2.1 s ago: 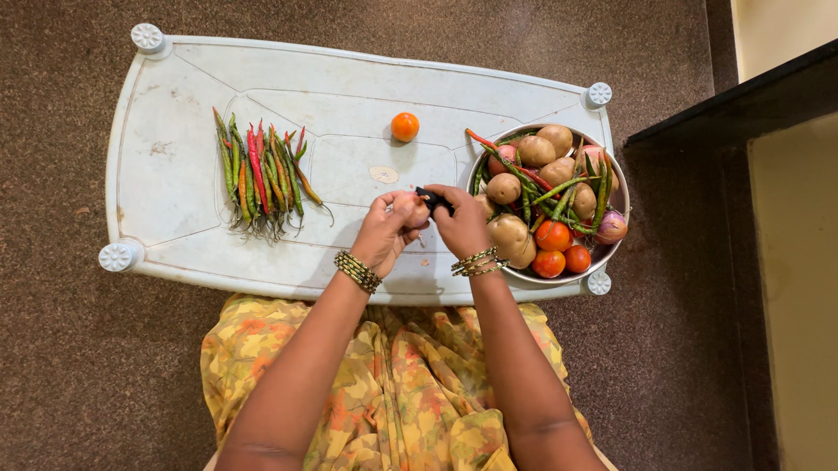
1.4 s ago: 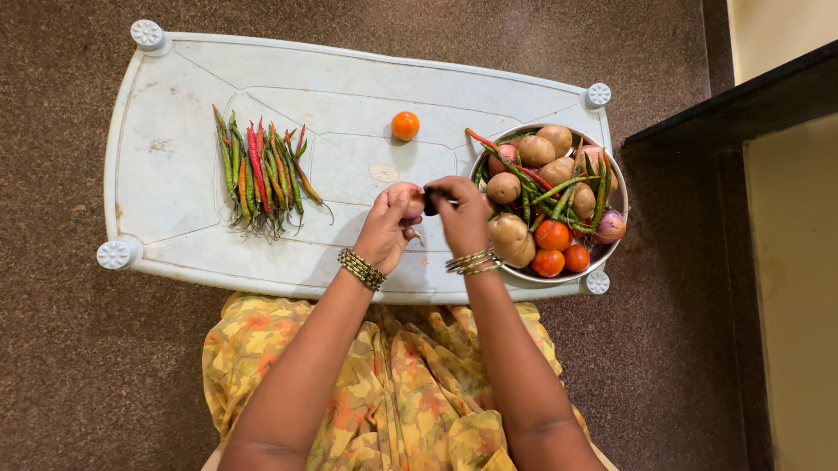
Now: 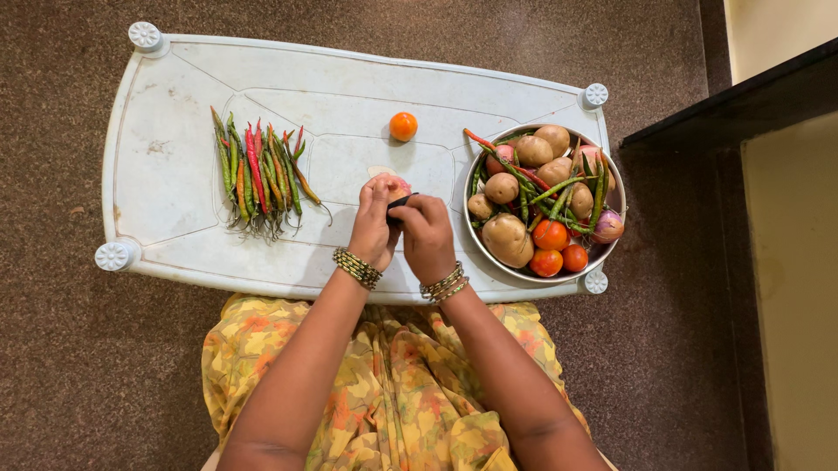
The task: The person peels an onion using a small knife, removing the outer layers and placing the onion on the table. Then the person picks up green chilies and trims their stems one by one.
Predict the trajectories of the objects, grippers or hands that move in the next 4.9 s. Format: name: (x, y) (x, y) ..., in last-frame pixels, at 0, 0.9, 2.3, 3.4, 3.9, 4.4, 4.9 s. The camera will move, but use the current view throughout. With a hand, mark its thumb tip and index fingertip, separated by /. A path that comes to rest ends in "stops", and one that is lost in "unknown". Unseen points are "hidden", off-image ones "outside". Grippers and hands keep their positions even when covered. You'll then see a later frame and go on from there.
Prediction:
small pink onion: (395, 192) (412, 205) (397, 191) (396, 193) (413, 206) (396, 194) (411, 213)
small black cloth-like tool: (398, 205) (429, 198) (404, 200) (401, 204) (430, 204) (400, 203) (428, 205)
left hand: (377, 181)/(389, 178) (405, 196)/(402, 191) (387, 185)/(388, 174) (383, 183)/(388, 177) (411, 198)/(408, 187) (381, 182)/(389, 176) (415, 201)/(407, 195)
right hand: (406, 217)/(396, 209) (433, 195)/(427, 187) (414, 207)/(407, 196) (411, 211)/(404, 202) (431, 198)/(427, 189) (409, 211)/(401, 200) (429, 201)/(419, 194)

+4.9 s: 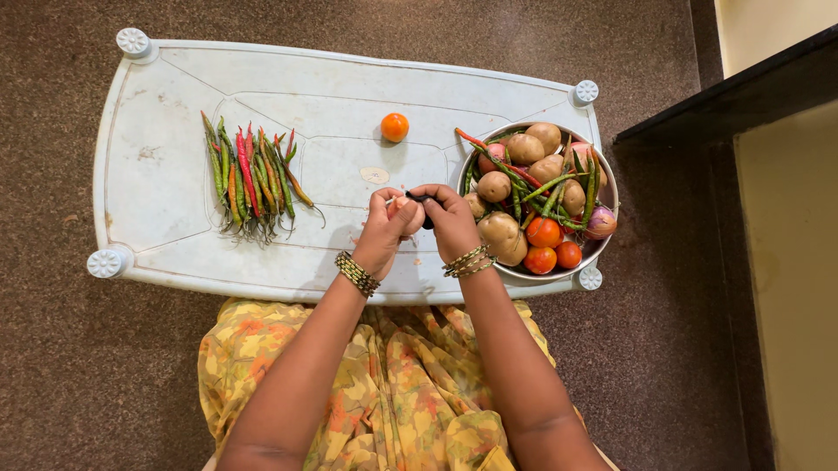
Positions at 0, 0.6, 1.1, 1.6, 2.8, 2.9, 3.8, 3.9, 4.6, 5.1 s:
small pink onion: (406, 213) (378, 197) (399, 213) (390, 212) (397, 209) (391, 205) (403, 206) (404, 206) (394, 206) (396, 213)
small black cloth-like tool: (423, 205) (376, 214) (419, 200) (396, 197) (406, 197) (395, 197) (426, 197) (424, 197) (400, 196) (403, 197)
left hand: (410, 202)/(402, 195) (353, 188)/(376, 183) (380, 191)/(400, 190) (370, 187)/(391, 181) (386, 189)/(390, 177) (371, 188)/(383, 180) (397, 201)/(387, 184) (394, 196)/(390, 186) (381, 188)/(386, 179) (386, 192)/(389, 189)
right hand: (423, 201)/(413, 194) (384, 227)/(378, 217) (419, 201)/(414, 195) (410, 214)/(399, 199) (414, 203)/(411, 190) (407, 212)/(400, 198) (426, 197)/(420, 187) (425, 197)/(418, 187) (412, 207)/(406, 196) (411, 205)/(405, 197)

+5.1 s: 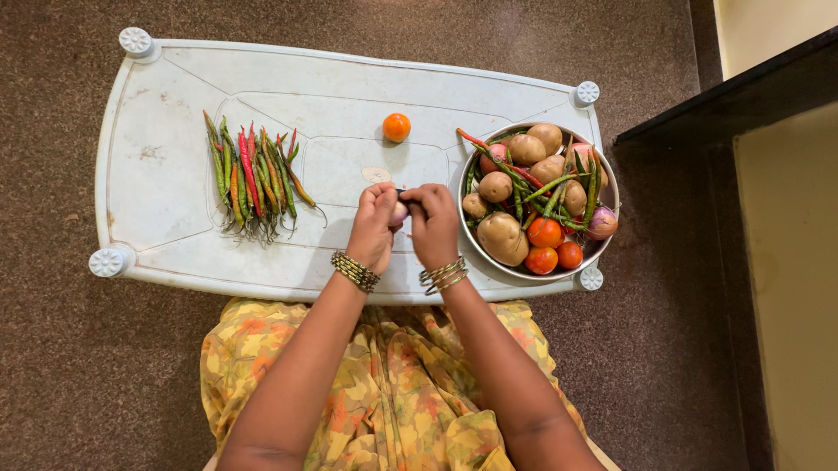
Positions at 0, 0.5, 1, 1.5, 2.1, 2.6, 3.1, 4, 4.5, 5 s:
small pink onion: (398, 212) (405, 213) (397, 205) (389, 196) (395, 205) (377, 195) (405, 208) (407, 212) (395, 204) (383, 192)
small black cloth-like tool: (405, 196) (414, 200) (414, 195) (384, 205) (413, 197) (374, 212) (423, 199) (420, 197) (408, 191) (385, 201)
left hand: (388, 191)/(391, 188) (396, 191)/(403, 195) (392, 192)/(398, 191) (369, 186)/(385, 181) (377, 187)/(389, 191) (348, 189)/(371, 192) (381, 188)/(405, 194) (397, 198)/(404, 198) (378, 188)/(394, 183) (357, 181)/(377, 174)
right hand: (413, 204)/(407, 197) (419, 203)/(412, 194) (420, 199)/(414, 189) (387, 223)/(383, 208) (420, 201)/(413, 190) (383, 226)/(377, 214) (422, 203)/(415, 194) (422, 204)/(415, 194) (420, 201)/(413, 189) (391, 220)/(385, 207)

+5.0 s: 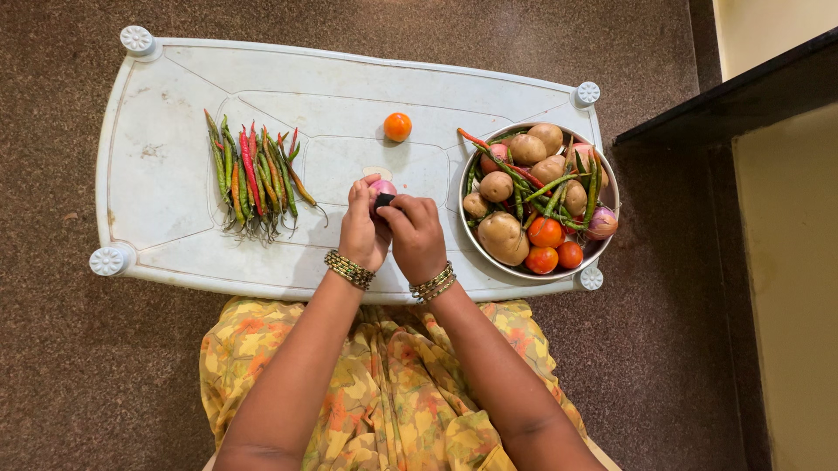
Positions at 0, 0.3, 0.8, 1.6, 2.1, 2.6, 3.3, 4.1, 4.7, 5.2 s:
small pink onion: (382, 192) (404, 210) (396, 202) (403, 219) (400, 207) (379, 191) (397, 208) (402, 211) (386, 192) (400, 208)
small black cloth-like tool: (384, 201) (418, 197) (392, 202) (404, 206) (417, 195) (377, 212) (414, 199) (414, 193) (385, 206) (415, 198)
left hand: (355, 182)/(376, 174) (381, 190)/(403, 190) (369, 184)/(400, 184) (377, 189)/(410, 196) (404, 203)/(393, 194) (357, 188)/(379, 180) (381, 188)/(397, 186) (389, 193)/(400, 193) (362, 184)/(380, 183) (387, 193)/(395, 191)
right hand: (390, 221)/(384, 207) (424, 203)/(413, 190) (406, 214)/(397, 199) (420, 207)/(408, 197) (422, 201)/(417, 191) (385, 223)/(381, 213) (415, 201)/(414, 193) (424, 198)/(417, 189) (390, 221)/(386, 208) (424, 201)/(416, 193)

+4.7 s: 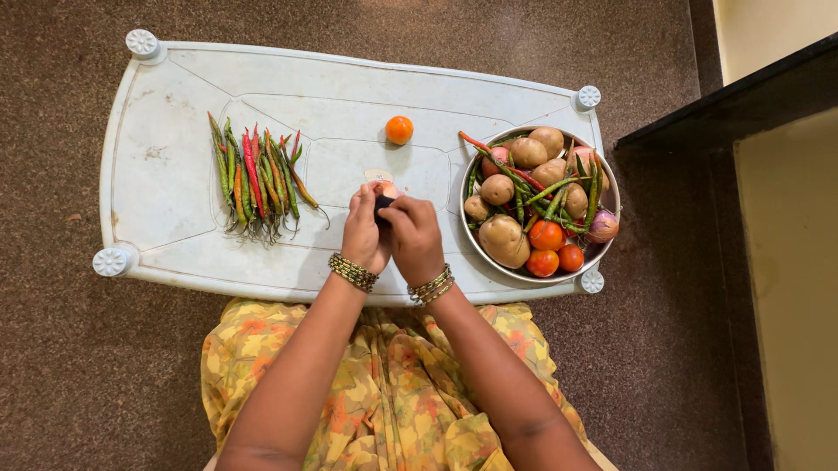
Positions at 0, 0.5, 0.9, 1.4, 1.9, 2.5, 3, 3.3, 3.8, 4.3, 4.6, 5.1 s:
small pink onion: (385, 194) (400, 209) (396, 207) (384, 196) (410, 211) (382, 192) (408, 207) (395, 205) (392, 187) (390, 191) (408, 203) (395, 200)
small black cloth-like tool: (384, 207) (414, 199) (413, 199) (390, 206) (424, 202) (389, 204) (424, 195) (402, 195) (396, 196) (412, 228) (434, 199) (407, 191)
left hand: (362, 185)/(379, 184) (386, 194)/(394, 192) (379, 191)/(386, 187) (365, 186)/(376, 188) (394, 197)/(408, 197) (367, 189)/(383, 175) (394, 199)/(407, 183) (382, 190)/(387, 175) (378, 185)/(383, 171) (384, 189)/(382, 172) (410, 203)/(405, 181) (396, 196)/(388, 172)
right hand: (390, 222)/(385, 209) (424, 202)/(415, 194) (418, 203)/(415, 194) (404, 219)/(398, 208) (423, 201)/(422, 191) (400, 222)/(392, 209) (427, 200)/(423, 189) (416, 211)/(406, 198) (400, 215)/(390, 208) (421, 227)/(412, 225) (442, 197)/(435, 189) (419, 196)/(411, 178)

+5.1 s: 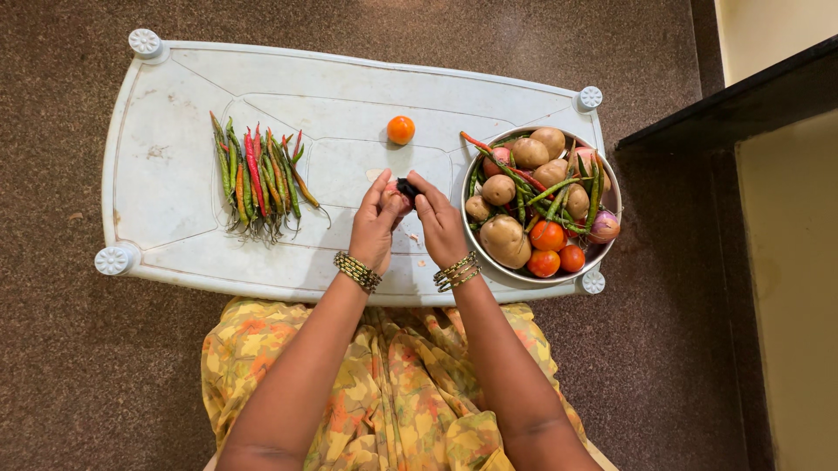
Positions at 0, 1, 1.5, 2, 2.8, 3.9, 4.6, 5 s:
small pink onion: (395, 200) (394, 191) (417, 206) (390, 191) (420, 205) (411, 209) (399, 212) (407, 208)
small black cloth-like tool: (407, 191) (394, 201) (428, 188) (393, 196) (432, 196) (421, 195) (402, 197) (414, 189)
left hand: (396, 196)/(389, 173) (382, 186)/(384, 177) (409, 201)/(413, 185) (378, 186)/(379, 174) (414, 207)/(414, 184) (396, 197)/(407, 183) (386, 191)/(401, 180) (397, 205)/(396, 187)
right hand: (420, 197)/(411, 178) (403, 208)/(402, 199) (436, 190)/(430, 184) (397, 210)/(395, 199) (438, 190)/(431, 188) (427, 197)/(422, 190) (413, 207)/(406, 198) (426, 197)/(422, 191)

